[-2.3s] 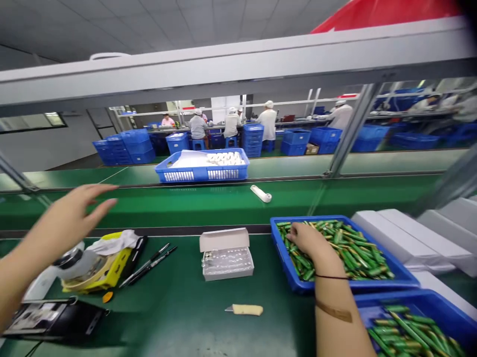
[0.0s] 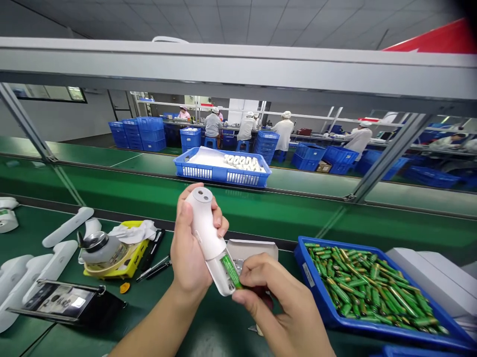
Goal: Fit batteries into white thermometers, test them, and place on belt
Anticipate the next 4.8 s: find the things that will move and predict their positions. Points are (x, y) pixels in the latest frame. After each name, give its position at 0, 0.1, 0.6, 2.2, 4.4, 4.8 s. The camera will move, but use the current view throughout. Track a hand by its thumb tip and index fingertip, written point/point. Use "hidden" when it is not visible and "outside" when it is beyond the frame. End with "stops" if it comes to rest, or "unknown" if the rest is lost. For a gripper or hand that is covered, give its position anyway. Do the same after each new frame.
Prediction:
white thermometer: (211, 241) (208, 240) (222, 246) (246, 224) hidden hidden
small knife with cream handle: (257, 329) (257, 329) (257, 329) (257, 329) (264, 333) (273, 306)
white cardboard battery box: (252, 256) (252, 256) (252, 256) (252, 256) (252, 256) (251, 271)
left hand: (190, 197)/(201, 190) (184, 198)/(196, 192) (202, 200)/(214, 193) (232, 205)/(252, 197) (157, 313)/(176, 301) (229, 266)/(231, 268)
right hand: (240, 286)/(242, 297) (243, 285)/(240, 298) (240, 274)/(256, 279) (260, 255)/(257, 237) (274, 338)/(269, 342) (273, 308)/(273, 318)

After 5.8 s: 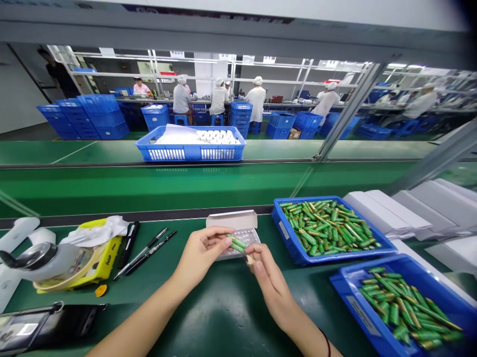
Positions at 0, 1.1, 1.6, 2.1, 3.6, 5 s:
small knife with cream handle: (250, 260) (269, 258) (261, 263) (282, 248) (230, 262) (276, 246)
pair of green batteries: (237, 244) (246, 266) (241, 283) (274, 263) hidden hidden
pair of green batteries: hidden hidden hidden hidden (215, 227) (259, 261)
left hand: (235, 239)/(234, 231) (241, 274)/(246, 275) (234, 285)/(249, 285) (217, 245)/(214, 230) (214, 227)/(220, 222) (248, 265)/(264, 262)
right hand: (253, 258)/(246, 261) (271, 254)/(268, 267) (249, 278)/(258, 273) (270, 259)/(288, 267) (228, 267)/(225, 265) (261, 251)/(260, 253)

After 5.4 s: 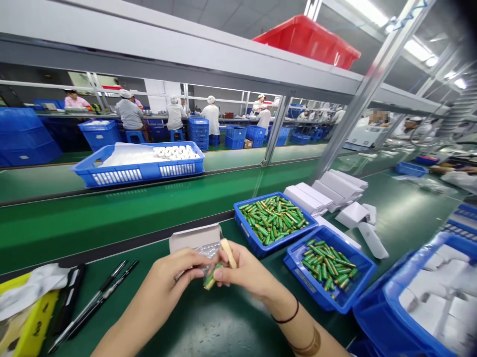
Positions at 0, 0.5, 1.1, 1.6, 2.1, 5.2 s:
small knife with cream handle: (228, 252) (262, 207) (230, 215) (231, 240) (228, 259) hidden
white cardboard battery box: (197, 248) (197, 248) (200, 251) (202, 262) (203, 260) hidden
left hand: (200, 265)/(213, 268) (177, 251)/(183, 251) (170, 236)/(174, 225) (182, 265)/(187, 256) (180, 272)/(189, 267) unknown
right hand: (210, 276)/(217, 264) (257, 210)/(264, 212) (220, 220)/(226, 221) (224, 246)/(228, 248) (227, 258)/(221, 262) unknown

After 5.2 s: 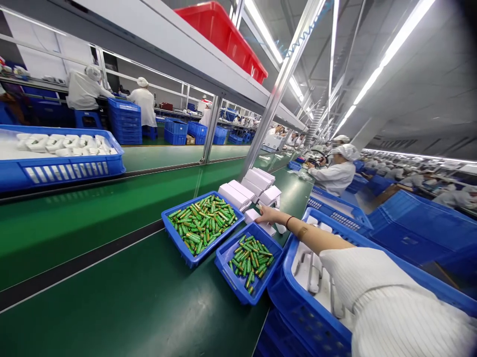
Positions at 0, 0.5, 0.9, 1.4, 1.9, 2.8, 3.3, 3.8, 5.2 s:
small knife with cream handle: hidden hidden hidden (129, 254) (146, 265) (141, 290) (137, 297) (119, 332) (230, 228)
white cardboard battery box: (257, 220) (271, 210) (187, 257) (103, 355) (111, 349) (109, 313) (94, 326) (71, 339) (71, 339)
pair of green batteries: hidden hidden hidden hidden hidden hidden hidden (100, 317) (225, 232)

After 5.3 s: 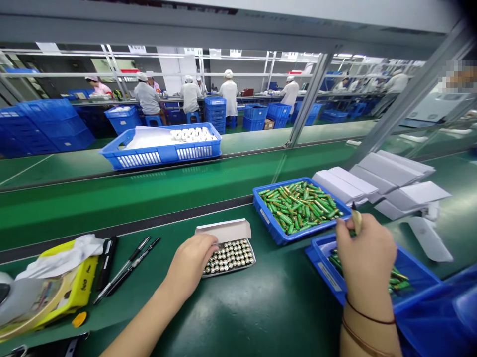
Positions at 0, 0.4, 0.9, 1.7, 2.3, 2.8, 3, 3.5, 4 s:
small knife with cream handle: (356, 220) (276, 227) (240, 263) (243, 260) (240, 259) (245, 262) (243, 256) (260, 228) (254, 243)
pair of green batteries: hidden hidden (225, 246) (232, 247) (232, 251) (229, 257) (226, 258) (228, 256) (234, 260)
left hand: (214, 245)/(218, 246) (219, 254)/(221, 253) (221, 239)/(222, 231) (229, 251)/(227, 242) (237, 262)/(226, 255) (228, 262)/(224, 264) (227, 262)/(223, 264) (226, 259)/(227, 259) (227, 262)/(243, 260)
right hand: (341, 218)/(349, 228) (271, 230)/(269, 248) (231, 260)/(238, 281) (234, 259)/(243, 281) (236, 253)/(244, 275) (241, 261)/(249, 281) (238, 254)/(247, 278) (255, 232)/(255, 249) (237, 254)/(249, 253)

